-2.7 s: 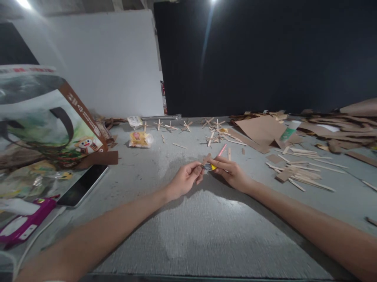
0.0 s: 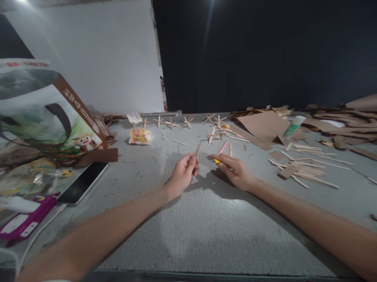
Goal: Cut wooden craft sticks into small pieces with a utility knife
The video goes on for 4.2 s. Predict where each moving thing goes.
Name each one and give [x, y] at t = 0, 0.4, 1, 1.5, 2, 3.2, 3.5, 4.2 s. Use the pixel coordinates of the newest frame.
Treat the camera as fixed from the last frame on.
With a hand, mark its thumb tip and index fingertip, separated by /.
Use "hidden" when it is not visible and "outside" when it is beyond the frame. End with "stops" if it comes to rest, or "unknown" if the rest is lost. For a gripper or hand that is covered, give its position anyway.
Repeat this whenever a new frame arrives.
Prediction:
yellow and black utility knife: [217, 161] [224, 162] [229, 160] [227, 164] [224, 167] [216, 164] stops
wooden craft stick: [197, 152] [199, 154] [207, 165] [203, 161] [202, 161] [207, 159] stops
left hand: [197, 154]/[197, 164] [202, 157]/[201, 166] [209, 166]/[208, 174] [206, 160]/[202, 167] [211, 164]/[205, 170] [207, 161]/[209, 168] [207, 161]/[209, 168] [206, 162]/[207, 172]
right hand: [218, 163]/[206, 159] [217, 164]/[209, 160] [211, 160]/[214, 167] [211, 162]/[214, 169] [207, 167]/[215, 176] [218, 165]/[207, 164] stops

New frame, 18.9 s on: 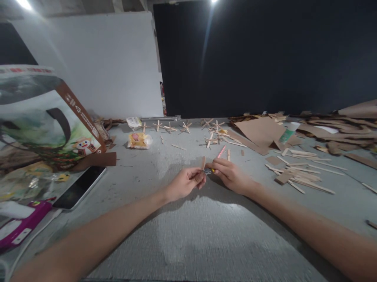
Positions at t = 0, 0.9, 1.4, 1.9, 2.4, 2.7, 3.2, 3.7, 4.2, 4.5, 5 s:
yellow and black utility knife: [213, 171] [213, 169] [221, 171] [219, 172] [225, 169] [223, 172] [223, 164] [221, 184] [221, 187] [224, 192] [226, 195]
wooden craft stick: [203, 167] [203, 166] [201, 165] [205, 174] [204, 164] [201, 161] [198, 161] [200, 162] [201, 163] [202, 164] [203, 165]
left hand: [209, 172]/[203, 183] [209, 172]/[204, 183] [207, 170]/[202, 181] [209, 178]/[201, 189] [207, 170]/[204, 182] [205, 167]/[203, 171] [205, 165]/[198, 168] [204, 169]/[197, 171] [205, 169]/[198, 172] [205, 171]/[201, 173] [205, 171]/[202, 173]
right hand: [215, 171]/[204, 169] [214, 171]/[203, 168] [223, 172]/[209, 171] [202, 173]/[210, 179] [207, 169]/[214, 177] [211, 170]/[221, 178] [215, 164]/[215, 162] [206, 177]/[211, 185] stops

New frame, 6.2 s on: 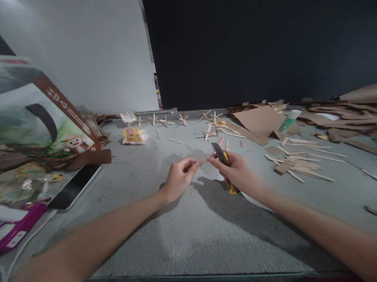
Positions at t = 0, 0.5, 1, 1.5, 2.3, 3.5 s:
yellow and black utility knife: [226, 165] [226, 166] [217, 163] [215, 173] [217, 172] [222, 171]
wooden craft stick: [204, 161] [200, 159] [195, 161] [193, 159] [194, 160] [198, 164]
left hand: [201, 162]/[199, 169] [199, 159]/[196, 157] [203, 163]/[201, 166] [199, 166]/[198, 166] stops
right hand: [207, 158]/[212, 161] [208, 158]/[212, 163] [207, 163]/[209, 161] [208, 172]/[201, 166] [208, 171]/[201, 173] [206, 160]/[214, 167]

